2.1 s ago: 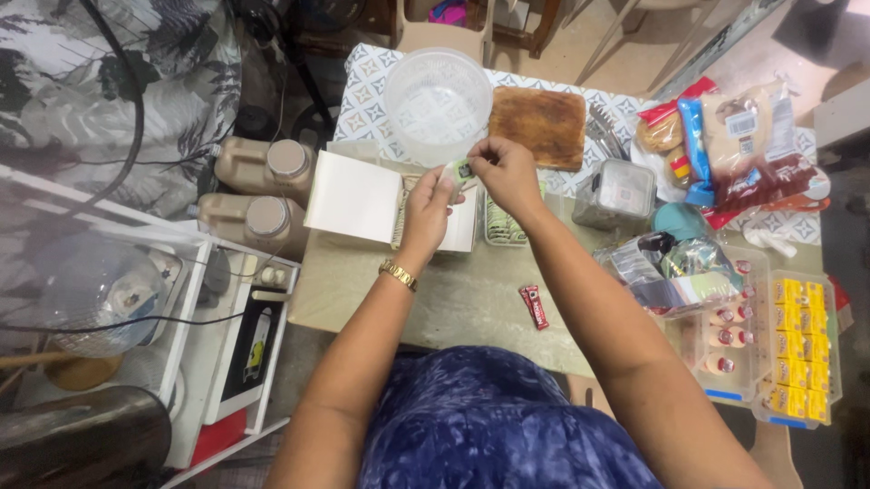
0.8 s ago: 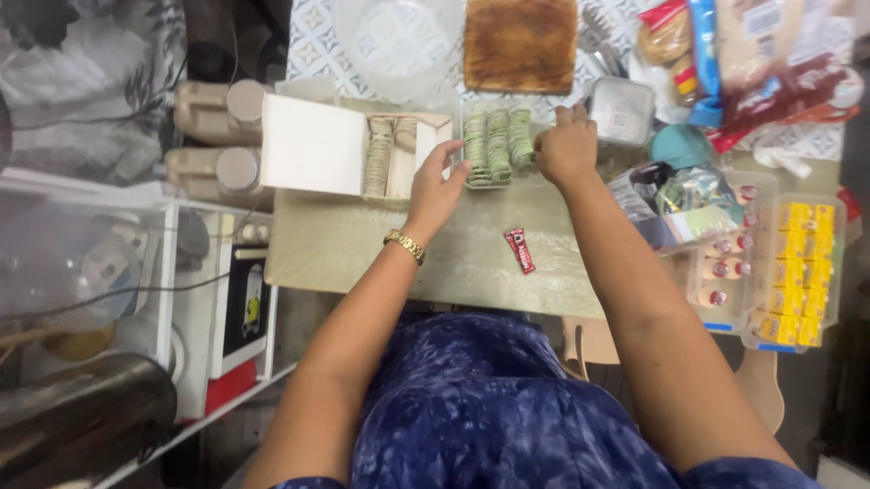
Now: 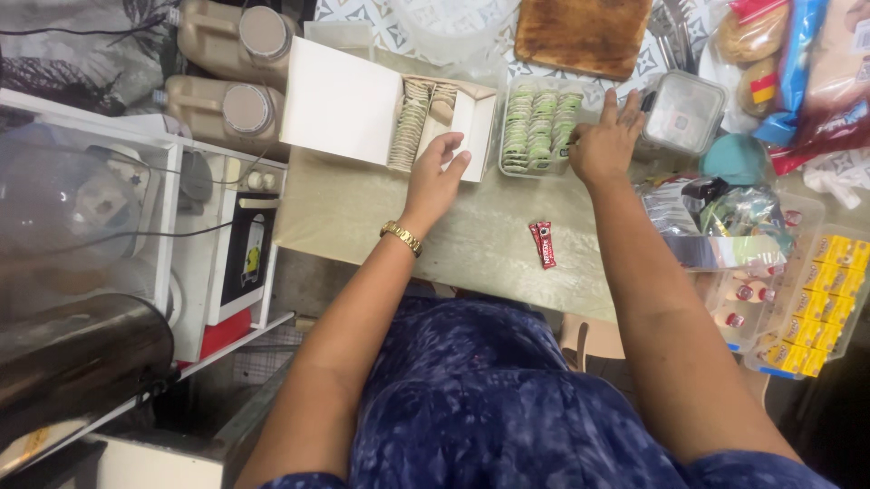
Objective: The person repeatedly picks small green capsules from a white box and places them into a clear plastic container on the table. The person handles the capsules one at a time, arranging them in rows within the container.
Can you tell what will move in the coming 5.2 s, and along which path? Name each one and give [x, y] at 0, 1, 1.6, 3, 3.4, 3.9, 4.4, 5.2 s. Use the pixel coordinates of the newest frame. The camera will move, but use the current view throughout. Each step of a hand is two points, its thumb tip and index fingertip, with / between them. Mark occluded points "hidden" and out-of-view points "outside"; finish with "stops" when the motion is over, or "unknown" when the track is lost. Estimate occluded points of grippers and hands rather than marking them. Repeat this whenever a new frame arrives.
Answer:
tea bag with green tag: [442, 111] [445, 111] [441, 91] [468, 130] [468, 114] [476, 139] [530, 114] [558, 155]
left hand: [466, 155]/[459, 137] [423, 156]/[415, 130] [436, 95]/[440, 87] [462, 121]/[468, 105] [456, 106]/[454, 91] [474, 118]/[494, 75] [523, 126]/[526, 114] [528, 178]/[531, 157]
right hand: [574, 145]/[574, 136] [449, 114]/[458, 112] [461, 126]/[449, 87] [480, 93]/[466, 84] [502, 75]/[484, 55] [500, 140]/[479, 120] [545, 109]/[545, 97] [566, 155]/[563, 149]

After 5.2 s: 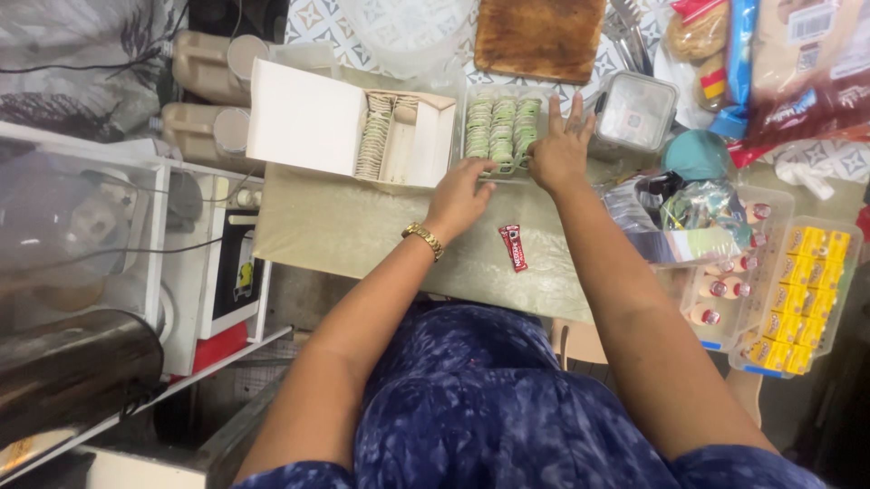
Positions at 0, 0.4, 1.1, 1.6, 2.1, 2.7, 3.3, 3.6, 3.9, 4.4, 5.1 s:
tea bag with green tag: hidden hidden hidden hidden [410, 108] [403, 100] [411, 101] [405, 119] [411, 117] [411, 121] [416, 133]
left hand: [491, 186]/[493, 165] [492, 205]/[506, 185] [494, 212]/[506, 193] [493, 207]/[505, 187] [485, 195]/[500, 179] [383, 164]/[379, 146] [369, 167]/[365, 146] [404, 143]/[392, 103] [417, 132]/[419, 104] [415, 133]/[426, 117] [423, 144]/[434, 129]
right hand: [532, 160]/[529, 154] [526, 165]/[526, 101] [521, 168]/[527, 91] [518, 170]/[527, 91] [526, 155]/[529, 86] [416, 106]/[415, 97] [416, 107]/[424, 104] [424, 111]/[426, 116] [434, 108]/[430, 97] [427, 116]/[423, 100] [438, 104]/[430, 96]

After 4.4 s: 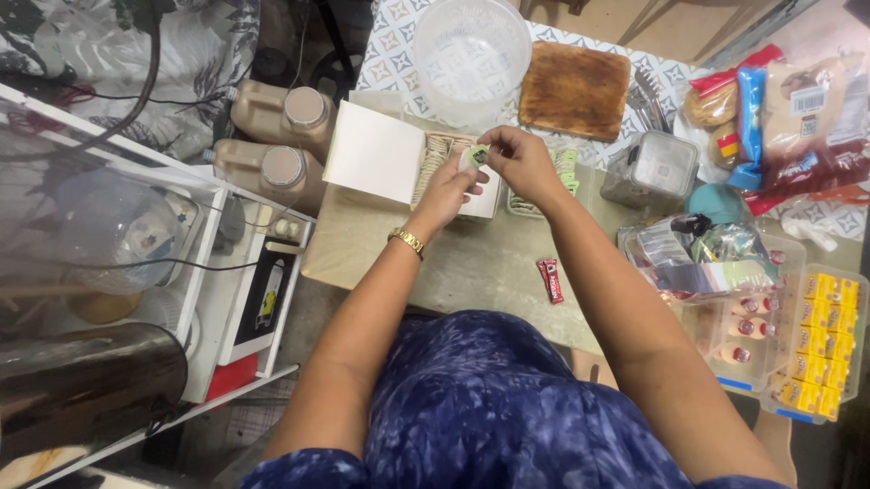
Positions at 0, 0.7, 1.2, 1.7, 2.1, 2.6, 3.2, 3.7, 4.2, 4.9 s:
tea bag with green tag: [473, 159] [480, 167] [475, 166] [490, 159] [549, 174] hidden hidden [573, 168] hidden hidden
left hand: [472, 171]/[481, 159] [481, 179]/[489, 168] [478, 171]/[469, 163] [486, 174]/[480, 165] [532, 186]/[526, 166] [521, 196]/[513, 177] [519, 191]/[519, 172] [569, 180]/[573, 157] [534, 191]/[530, 157] [474, 192]/[468, 168]
right hand: [487, 156]/[483, 143] [502, 144]/[496, 137] [492, 157]/[487, 151] [511, 160]/[502, 145] [564, 171]/[567, 166] [564, 192]/[562, 188] [569, 178]/[572, 175] [586, 165]/[592, 158] [573, 179]/[573, 177] [536, 169]/[537, 160]

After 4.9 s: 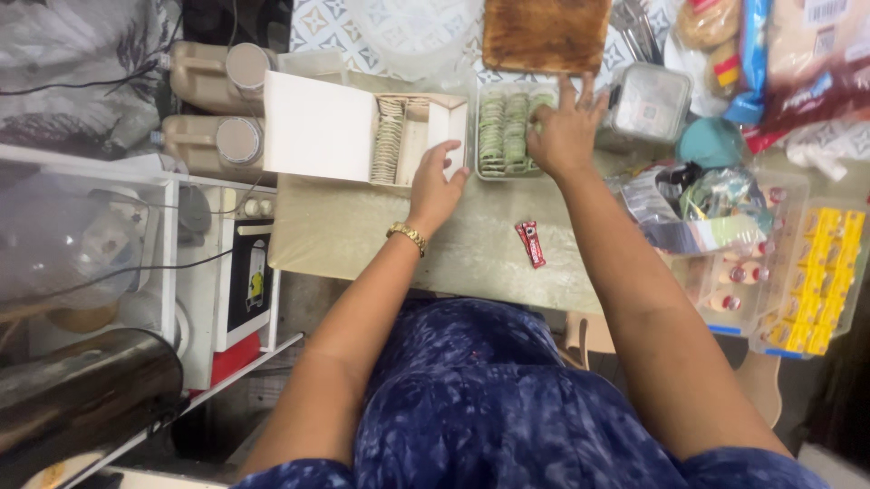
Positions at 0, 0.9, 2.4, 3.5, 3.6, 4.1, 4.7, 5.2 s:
tea bag with green tag: hidden [434, 102] [456, 102] [503, 126] [519, 135] [567, 141] [557, 164] hidden
left hand: [466, 170]/[457, 142] [415, 179]/[403, 154] [456, 114]/[451, 90] [491, 124]/[513, 116] [504, 127]/[529, 123] [531, 147]/[539, 126] [523, 203]/[541, 181] [521, 203]/[540, 176]
right hand: [534, 134]/[535, 123] [435, 104]/[444, 100] [485, 97]/[470, 87] [539, 119]/[499, 93] [550, 135]/[510, 112] [587, 137]/[579, 128] [570, 166]/[564, 165] [567, 158]/[569, 158]

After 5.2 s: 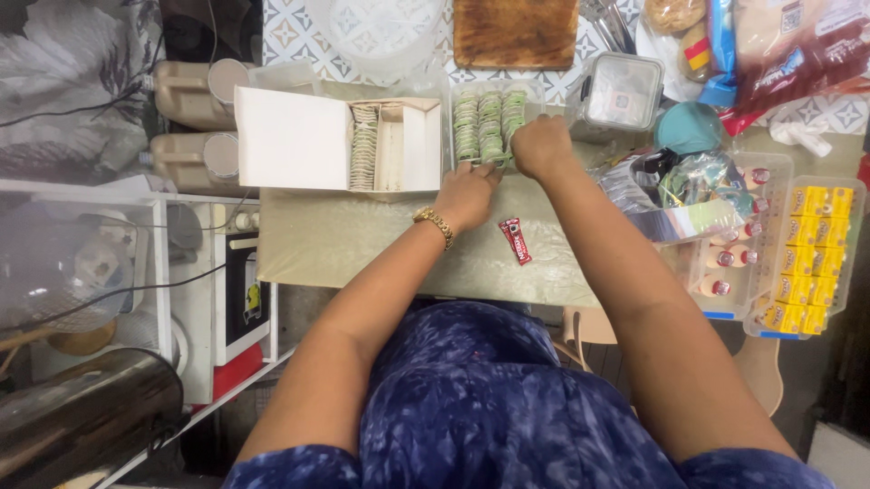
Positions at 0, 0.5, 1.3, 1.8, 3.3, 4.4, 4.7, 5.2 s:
left hand: [481, 200]/[498, 172] [486, 200]/[500, 171] [481, 183]/[494, 156] [476, 187]/[489, 157] [462, 195]/[469, 162] [377, 190]/[364, 166] [389, 166]/[369, 133] [380, 124]/[378, 112]
right hand: [526, 149]/[529, 149] [516, 165]/[521, 126] [508, 161]/[496, 90] [510, 162]/[496, 90] [482, 169]/[477, 91] [389, 101]/[394, 98] [403, 102]/[404, 103] [409, 113]/[394, 98]

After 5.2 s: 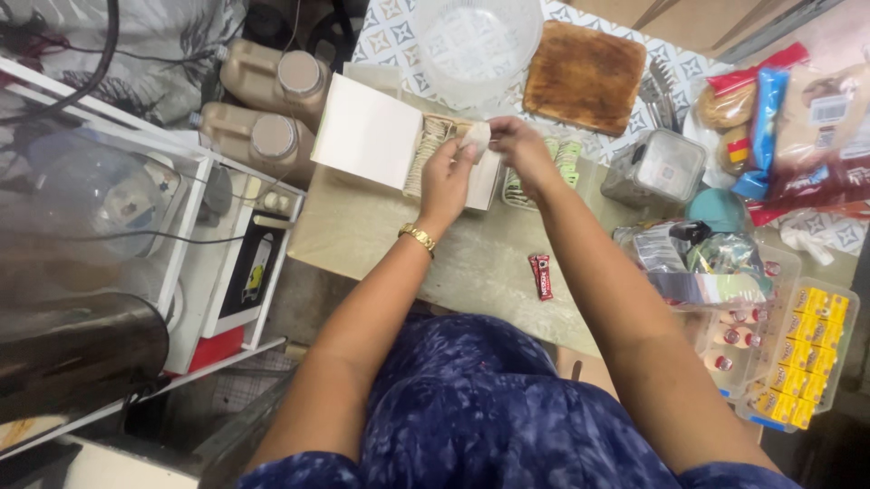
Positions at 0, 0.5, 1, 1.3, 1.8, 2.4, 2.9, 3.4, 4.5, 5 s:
tea bag with green tag: [476, 139] [446, 106] [447, 113] [462, 136] [486, 143] [508, 141] [551, 145] [582, 191] hidden hidden
left hand: [473, 148]/[471, 138] [445, 118]/[449, 104] [445, 124]/[443, 106] [463, 136]/[462, 116] [478, 148]/[483, 128] [503, 141]/[496, 125] [532, 157]/[535, 149] [540, 201]/[556, 176] [457, 191]/[457, 167] [457, 216]/[459, 189]
right hand: [495, 146]/[485, 130] [462, 175]/[457, 176] [465, 189]/[457, 190] [481, 143]/[475, 136] [501, 120]/[487, 116] [522, 131]/[523, 122] [584, 116]/[573, 130] [592, 187]/[597, 184] [529, 161]/[533, 143] [472, 126]/[478, 124]

